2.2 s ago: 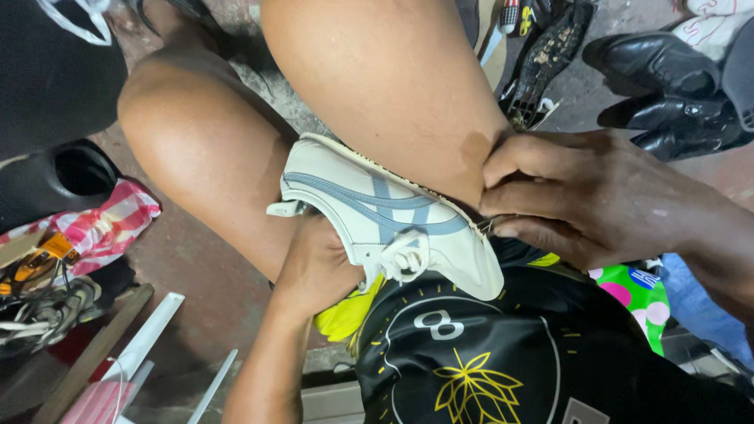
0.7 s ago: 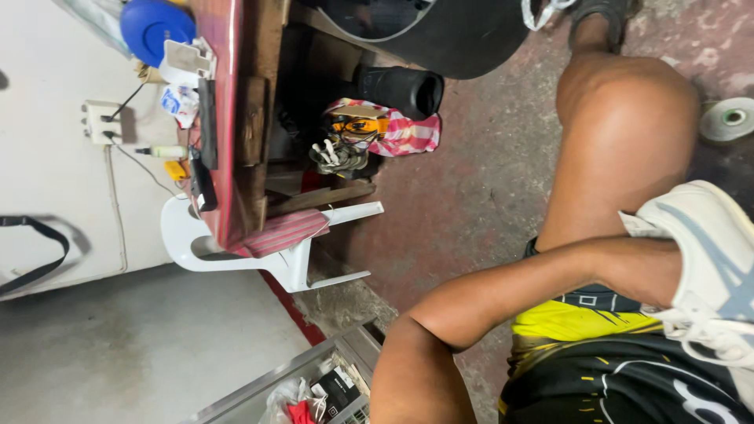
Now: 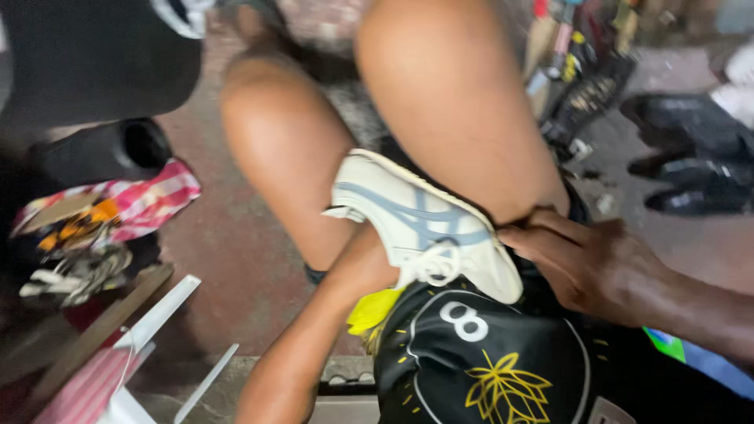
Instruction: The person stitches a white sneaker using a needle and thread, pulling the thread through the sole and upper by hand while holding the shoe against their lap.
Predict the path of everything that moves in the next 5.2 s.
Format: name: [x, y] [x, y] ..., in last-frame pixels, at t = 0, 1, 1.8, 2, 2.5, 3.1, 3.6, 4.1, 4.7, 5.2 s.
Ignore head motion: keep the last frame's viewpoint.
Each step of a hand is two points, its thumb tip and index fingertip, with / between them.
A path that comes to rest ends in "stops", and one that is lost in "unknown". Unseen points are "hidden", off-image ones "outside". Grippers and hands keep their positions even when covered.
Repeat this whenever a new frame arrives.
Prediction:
white sneaker with blue stripes: [422, 226] [440, 233] [454, 194] [456, 191] [445, 203] [436, 198] [435, 198] [440, 209] [460, 196] [466, 217]
stitching needle awl: hidden hidden hidden [612, 251] [598, 258] [582, 266] [604, 247] [633, 247] [616, 249] [601, 251]
white thread: hidden [549, 233] [572, 243] [580, 247] [600, 256] [530, 263] [520, 247] [544, 267] [565, 232] [557, 238]
left hand: [435, 255]/[435, 224] [434, 256]/[441, 237] [564, 229]/[562, 218] [546, 237]/[567, 212] [552, 286]/[589, 212] [527, 255]/[525, 204] [516, 255]/[517, 200] [543, 289]/[559, 212] [566, 278]/[570, 145] [450, 242]/[467, 212]
right hand: [544, 258]/[508, 232] [579, 229]/[622, 217] [579, 286]/[569, 250] [563, 265]/[539, 209] [630, 248]/[620, 262] [538, 284]/[524, 260] [555, 274]/[528, 211] [573, 268]/[557, 264] [649, 192]/[643, 163] [586, 247]/[548, 210]

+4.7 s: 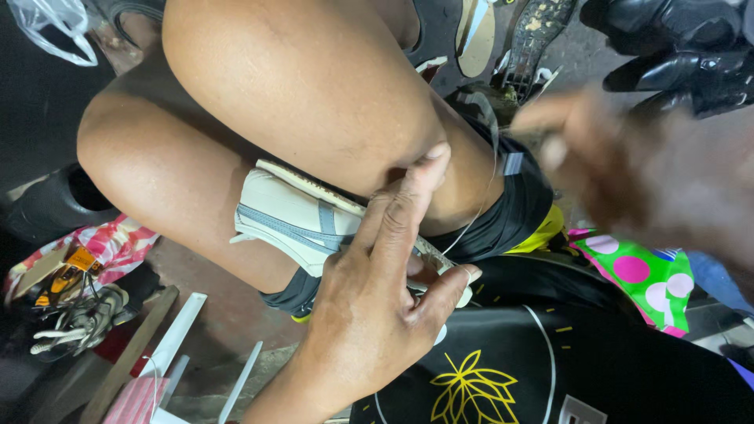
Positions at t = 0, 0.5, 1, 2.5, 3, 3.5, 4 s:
white sneaker with blue stripes: [330, 228] [367, 230] [361, 228] [353, 255] [366, 258] [359, 254] [358, 253]
stitching needle awl: [523, 226] [509, 231] [489, 229] [479, 233] [482, 242] [482, 243] hidden
white thread: [481, 210] [465, 227] [465, 219] [463, 235] [468, 240] [466, 241] [459, 223]
left hand: [469, 278]/[425, 146] [347, 269]/[347, 240] [316, 268]/[330, 247] [315, 298]/[306, 298] [194, 301]/[191, 303] [344, 290]/[348, 268] [352, 279]/[346, 257]
right hand: [552, 148]/[537, 119] [493, 231]/[451, 197] [450, 281]/[426, 211] [440, 287]/[422, 233] [453, 288]/[433, 234] [451, 288]/[433, 232] [500, 290]/[459, 185]

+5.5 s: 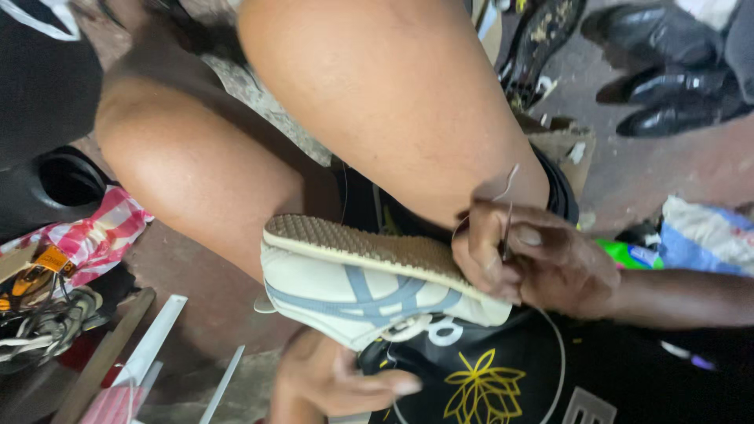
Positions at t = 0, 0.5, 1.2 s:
stitching needle awl: [507, 251] [478, 292] [446, 339]
white thread: [509, 206] [432, 192] hidden
left hand: [398, 367]/[383, 311] [374, 367]/[350, 253] [369, 365]/[342, 242]
right hand: [515, 230]/[509, 274] [542, 228]/[514, 206] [484, 383]/[437, 363]

